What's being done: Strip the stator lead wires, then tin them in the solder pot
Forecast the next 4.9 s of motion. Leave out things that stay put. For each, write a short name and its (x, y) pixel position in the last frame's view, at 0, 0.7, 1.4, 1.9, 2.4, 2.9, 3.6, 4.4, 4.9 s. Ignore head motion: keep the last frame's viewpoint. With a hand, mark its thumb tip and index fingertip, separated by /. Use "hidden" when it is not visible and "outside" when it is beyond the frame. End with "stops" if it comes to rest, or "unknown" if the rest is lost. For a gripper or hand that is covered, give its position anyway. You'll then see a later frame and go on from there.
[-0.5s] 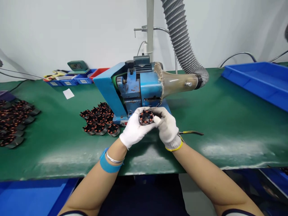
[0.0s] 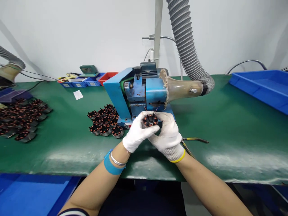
black stator with copper windings: (150, 121) (155, 112) (111, 163) hidden hidden hidden hidden hidden hidden
black stator with copper windings: (95, 129) (95, 129) (95, 129) (95, 129) (87, 145) (147, 116) (154, 113) (155, 109) (145, 123)
left hand: (158, 126)/(153, 114) (166, 113)/(159, 106) (119, 166)/(114, 150) (99, 142)/(86, 130) (102, 143)/(88, 136) (155, 124)/(142, 109) (161, 118)/(149, 108) (164, 115)/(151, 108) (157, 131)/(149, 111)
right hand: (150, 128)/(155, 114) (153, 119)/(162, 106) (136, 155)/(135, 132) (138, 147)/(137, 127) (135, 152)/(133, 138) (149, 127)/(152, 112) (150, 117)/(154, 107) (154, 113)/(157, 105) (152, 133)/(148, 114)

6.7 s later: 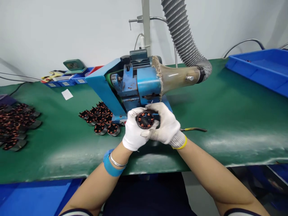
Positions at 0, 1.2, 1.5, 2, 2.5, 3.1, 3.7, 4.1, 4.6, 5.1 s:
black stator with copper windings: (145, 119) (144, 120) (145, 119) (148, 112) (151, 108) (142, 115) (146, 118) (149, 114) (149, 108) (149, 108)
left hand: (157, 123)/(142, 112) (150, 127)/(147, 110) (150, 126)/(146, 110) (152, 118)/(143, 103) (153, 115)/(148, 102) (150, 126)/(145, 105) (151, 123)/(145, 108) (152, 118)/(142, 106) (150, 112)/(144, 101) (151, 111)/(145, 101)
right hand: (141, 135)/(146, 107) (165, 99)/(165, 104) (152, 108)/(154, 111) (139, 118)/(145, 102) (144, 113)/(149, 101) (146, 122)/(144, 107) (158, 102)/(155, 106) (147, 112)/(150, 102) (145, 109)/(147, 100) (144, 108)/(148, 99)

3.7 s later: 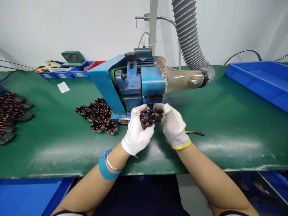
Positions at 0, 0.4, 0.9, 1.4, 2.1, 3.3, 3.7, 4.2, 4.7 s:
black stator with copper windings: (148, 118) (151, 114) (151, 108) (152, 108) (115, 166) hidden hidden hidden hidden
black stator with copper windings: (98, 126) (98, 126) (98, 126) (98, 126) (98, 126) (98, 126) (97, 127) (97, 129) (141, 124)
left hand: (152, 124)/(148, 107) (154, 119)/(145, 106) (152, 112)/(146, 101) (152, 112)/(147, 100) (123, 167)/(113, 156) outside/(72, 213) (101, 139)/(89, 122) (103, 131)/(94, 124) (145, 132)/(135, 118)
right hand: (161, 103)/(157, 107) (150, 112)/(152, 102) (147, 108)/(149, 99) (147, 108)/(150, 99) (142, 148)/(143, 117) (134, 147)/(133, 135) (133, 143)/(131, 132) (131, 147)/(129, 137) (136, 133)/(143, 115)

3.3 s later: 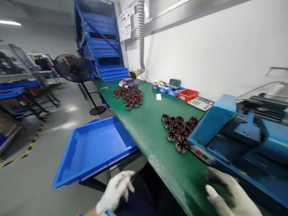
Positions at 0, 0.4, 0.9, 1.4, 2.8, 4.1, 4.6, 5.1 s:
black stator with copper windings: (172, 135) (171, 135) (170, 135) (236, 173) (270, 173) (250, 179) (250, 171) (268, 167)
left hand: (127, 171)/(132, 172) (179, 147)/(181, 130) (173, 140)/(169, 130) (235, 185)/(227, 160) (274, 188)/(263, 166) (250, 190)/(241, 165) (253, 181)/(248, 159) (268, 173)/(254, 157)
right hand: (207, 185)/(207, 171) (213, 181)/(213, 168) (202, 181)/(200, 168) (228, 176)/(241, 165) (258, 169)/(283, 172) outside/(273, 185) (237, 166)/(250, 158) (274, 166)/(267, 157)

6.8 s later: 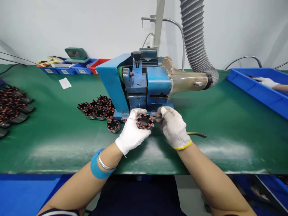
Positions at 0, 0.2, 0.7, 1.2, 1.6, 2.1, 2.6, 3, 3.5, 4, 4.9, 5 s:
black stator with copper windings: (144, 122) (145, 117) (155, 109) (146, 118) (149, 122) (150, 123) (149, 116) (152, 110) (154, 109) (145, 129) hidden hidden
left hand: (150, 130)/(145, 112) (151, 124)/(142, 106) (154, 114)/(153, 99) (153, 123)/(145, 110) (157, 128)/(151, 114) (158, 126)/(151, 112) (155, 121)/(147, 106) (156, 114)/(151, 100) (158, 114)/(154, 99) (153, 135)/(145, 121) (88, 114)/(79, 101) (89, 115)/(81, 105)
right hand: (162, 107)/(161, 112) (155, 112)/(158, 106) (149, 110)/(153, 100) (148, 131)/(149, 110) (165, 108)/(160, 115) (168, 103)/(166, 109) (162, 106)/(161, 104) (155, 109)/(153, 100) (158, 107)/(155, 100) (150, 130)/(148, 117) (144, 133)/(142, 125) (143, 133)/(142, 125)

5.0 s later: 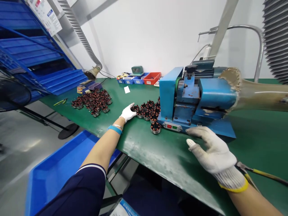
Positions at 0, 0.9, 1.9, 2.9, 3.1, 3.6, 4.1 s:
black stator with copper windings: (135, 109) (206, 121) (199, 126) (195, 127) (198, 129) (204, 126) (211, 118)
left hand: (137, 113)/(134, 104) (208, 130)/(198, 114) (207, 135)/(196, 118) (198, 135)/(197, 115) (199, 136)/(199, 119) (202, 132)/(199, 114) (205, 123)/(203, 115)
right hand: (188, 141)/(187, 133) (198, 126)/(202, 114) (194, 136)/(199, 119) (222, 120)/(215, 116) (211, 121)/(203, 123) (190, 130)/(198, 115) (206, 114)/(202, 109)

